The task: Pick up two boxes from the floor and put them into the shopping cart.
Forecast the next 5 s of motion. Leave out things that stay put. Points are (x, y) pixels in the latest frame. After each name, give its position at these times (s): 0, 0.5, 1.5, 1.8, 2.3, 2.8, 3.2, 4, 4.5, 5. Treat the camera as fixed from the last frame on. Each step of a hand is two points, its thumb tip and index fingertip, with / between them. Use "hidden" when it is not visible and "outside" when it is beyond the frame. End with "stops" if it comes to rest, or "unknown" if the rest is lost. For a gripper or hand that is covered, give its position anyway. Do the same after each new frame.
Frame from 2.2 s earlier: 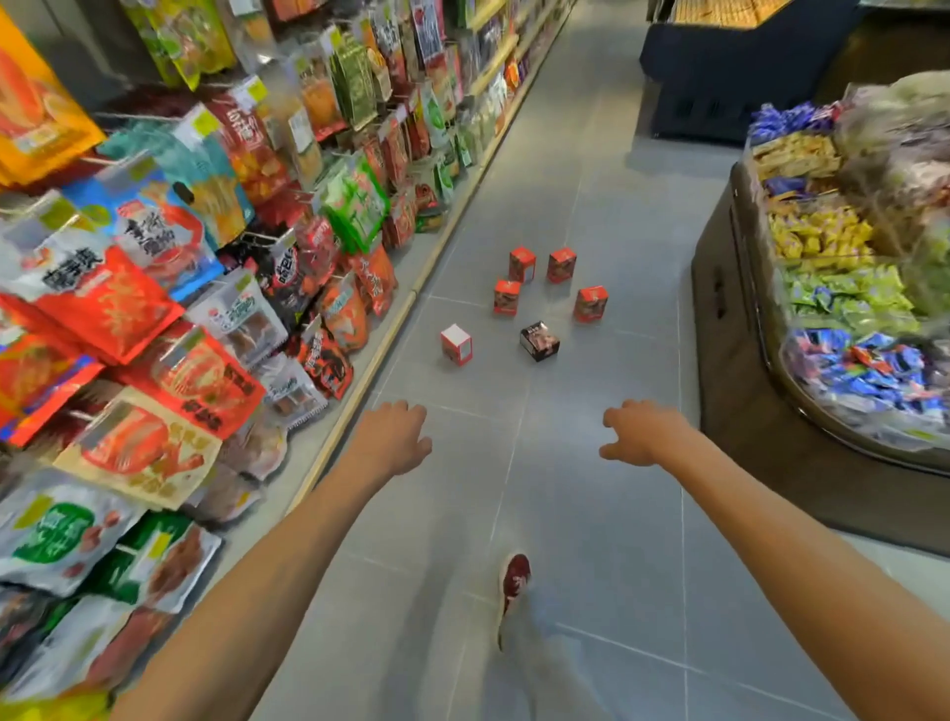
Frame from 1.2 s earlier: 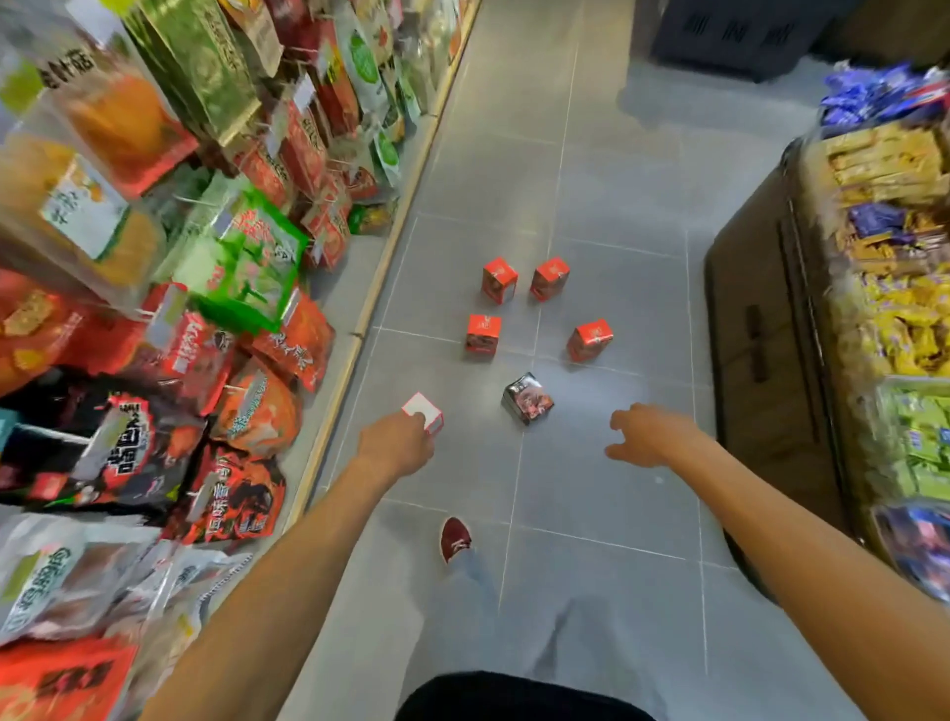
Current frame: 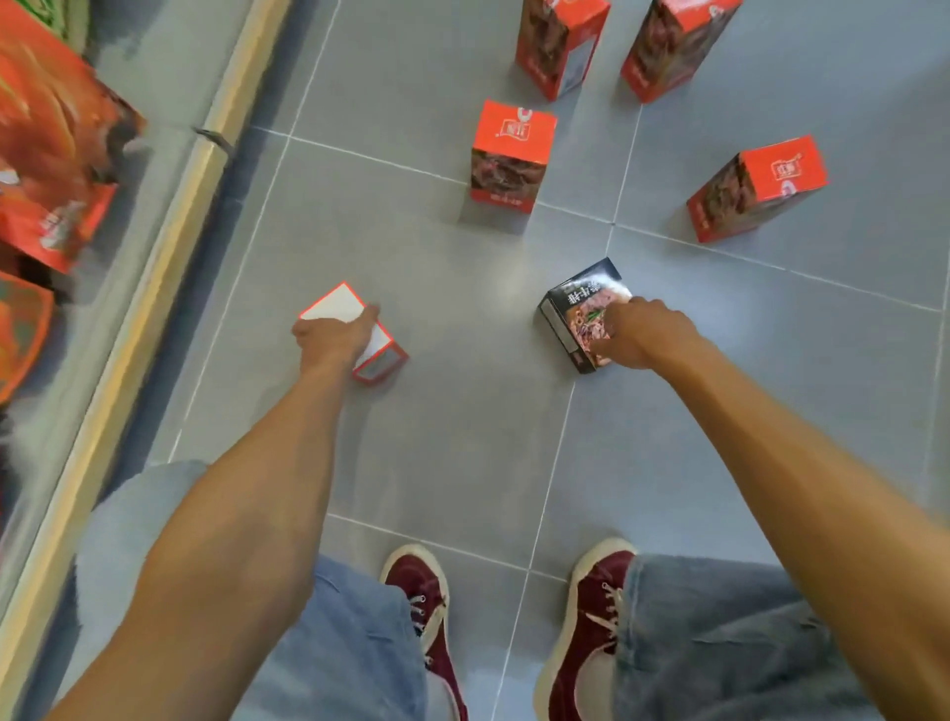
red snack box with white end: (356, 332) (418, 322) (339, 353) hidden hidden hidden hidden hidden hidden hidden
black snack box: (585, 314) (583, 314) (585, 323) (589, 139) hidden hidden hidden hidden hidden hidden
left hand: (379, 301)/(324, 327) (449, 326)/(384, 293) (398, 364)/(237, 286) unknown
right hand: (594, 342)/(606, 320) (589, 323)/(633, 288) (564, 350)/(657, 266) unknown

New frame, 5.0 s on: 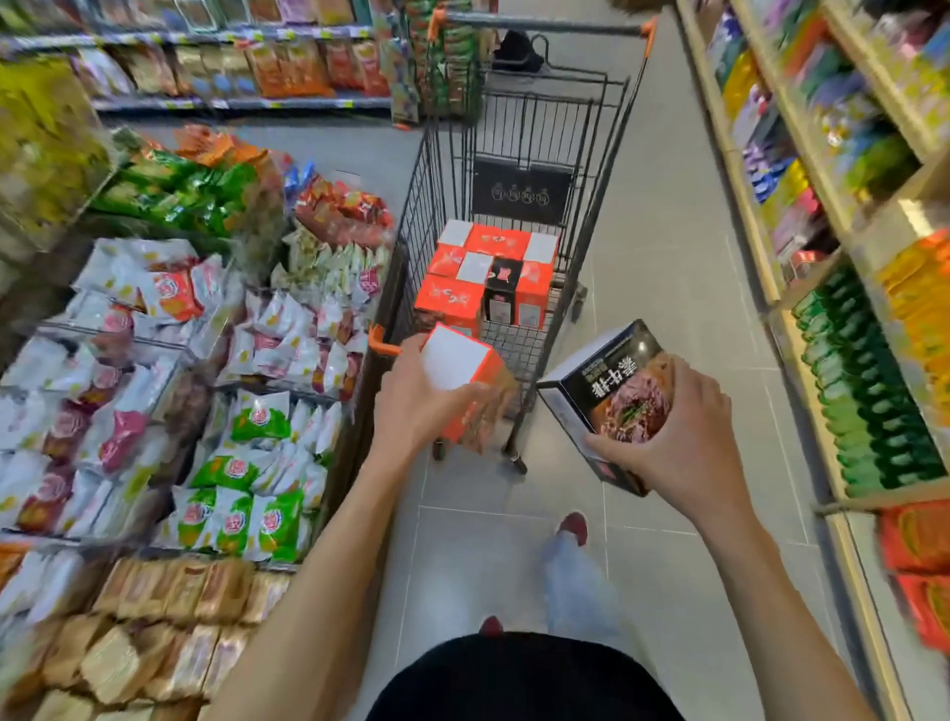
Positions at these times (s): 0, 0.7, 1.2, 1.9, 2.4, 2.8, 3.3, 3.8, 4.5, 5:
red snack box with white end: (465, 381) (496, 276) (497, 292) (495, 307) stops
black snack box: (609, 403) (605, 226) (601, 235) (605, 246) (585, 262) (549, 255) (514, 297) (528, 311) (523, 320) (523, 320)
left hand: (490, 386)/(439, 339) (519, 266)/(471, 251) (518, 288)/(481, 284) (514, 306)/(478, 299) (568, 222)/(567, 252) (548, 224)/(532, 238) (531, 272)/(496, 277) (549, 306)/(510, 301) (507, 273)/(492, 268) (564, 188)/(560, 179)
right hand: (585, 442)/(658, 361) (601, 242)/(636, 187) (590, 246)/(622, 195) (599, 254)/(626, 207) (584, 264)/(603, 216) (557, 244)/(574, 207) (577, 216)/(580, 230) (587, 202)/(581, 220) (589, 206)/(587, 223) (647, 198)/(661, 203)

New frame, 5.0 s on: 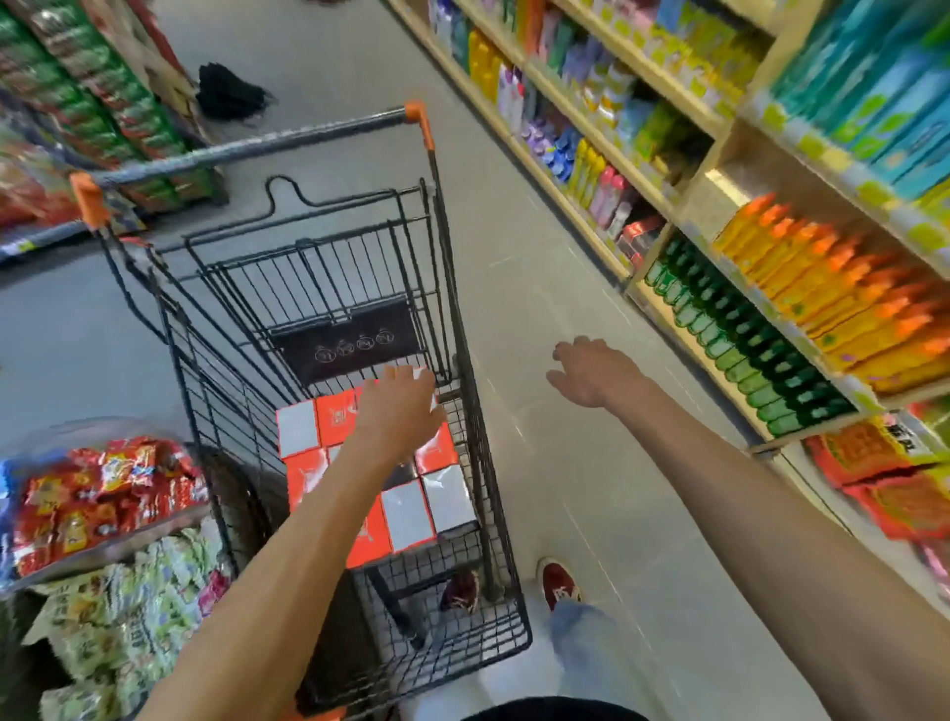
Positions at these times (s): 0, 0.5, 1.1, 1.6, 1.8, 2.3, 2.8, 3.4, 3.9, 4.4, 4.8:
left hand: (442, 403)/(424, 382) (671, 463)/(667, 414) outside unknown
right hand: (550, 370)/(559, 352) (845, 564)/(867, 548) outside unknown

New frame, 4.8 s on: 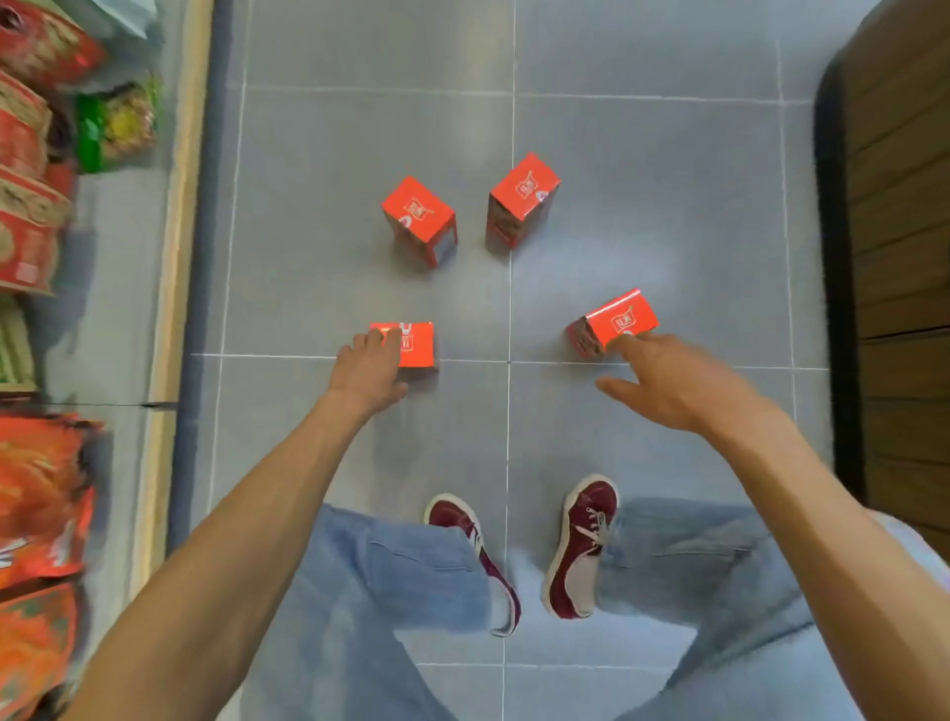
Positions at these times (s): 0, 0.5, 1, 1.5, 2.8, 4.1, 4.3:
red snack box: (405, 346) (415, 345) (475, 332) (480, 321) hidden hidden hidden
left hand: (402, 389)/(392, 335) (412, 378)/(405, 325) (488, 362)/(465, 308) (496, 355)/(469, 288) unknown
right hand: (600, 379)/(607, 345) (589, 351)/(596, 333) (615, 360)/(605, 310) (605, 357)/(605, 312) unknown

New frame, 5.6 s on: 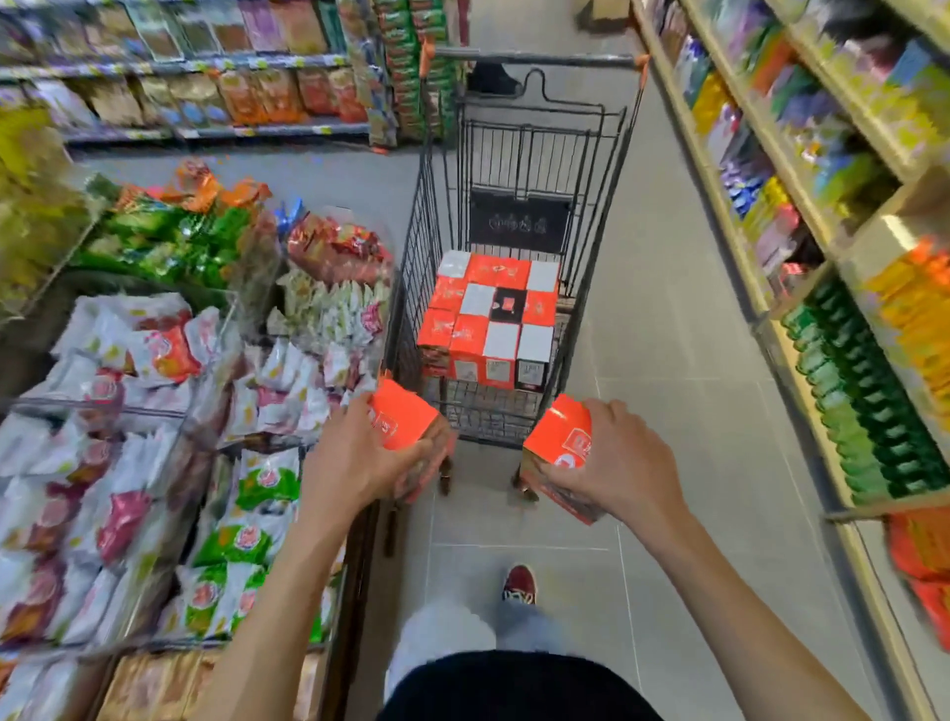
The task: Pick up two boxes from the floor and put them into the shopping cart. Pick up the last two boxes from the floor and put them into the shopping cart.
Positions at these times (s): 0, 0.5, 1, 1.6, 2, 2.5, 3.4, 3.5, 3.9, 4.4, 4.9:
red snack box: (411, 434) (434, 319) (429, 353) (429, 353) (425, 362) (425, 362) (425, 362) (425, 362) (425, 362) hidden hidden
red snack box: (566, 453) (530, 256) (507, 237) (503, 265) (485, 287) (463, 318) (453, 347) (453, 343) (456, 317) hidden hidden
left hand: (431, 443)/(380, 398) (458, 310)/(408, 305) (451, 359)/(412, 345) (446, 358)/(407, 353) (393, 291)/(386, 285) (393, 311)/(390, 315) (395, 314)/(395, 318) (396, 315)/(394, 320) (435, 254)/(439, 249) (645, 295)/(654, 285) outside
right hand: (529, 465)/(579, 409) (514, 307)/(561, 281) (504, 296)/(536, 274) (503, 321)/(522, 291) (477, 327)/(512, 312) (450, 343)/(495, 340) (446, 359)/(476, 363) (451, 352)/(469, 363) (522, 315)/(541, 320) (792, 435)/(820, 453) outside

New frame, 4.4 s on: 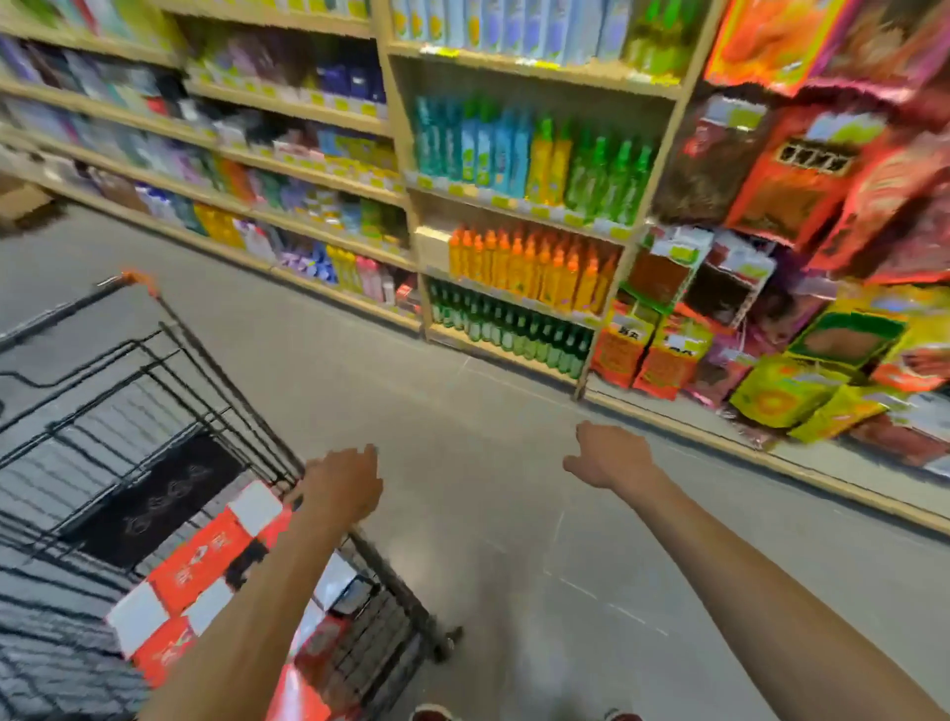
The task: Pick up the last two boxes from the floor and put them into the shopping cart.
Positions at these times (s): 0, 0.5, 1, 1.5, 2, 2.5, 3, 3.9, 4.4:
left hand: (375, 477)/(369, 456) (931, 463)/(917, 443) outside outside outside unknown
right hand: (567, 458)/(584, 445) outside outside unknown

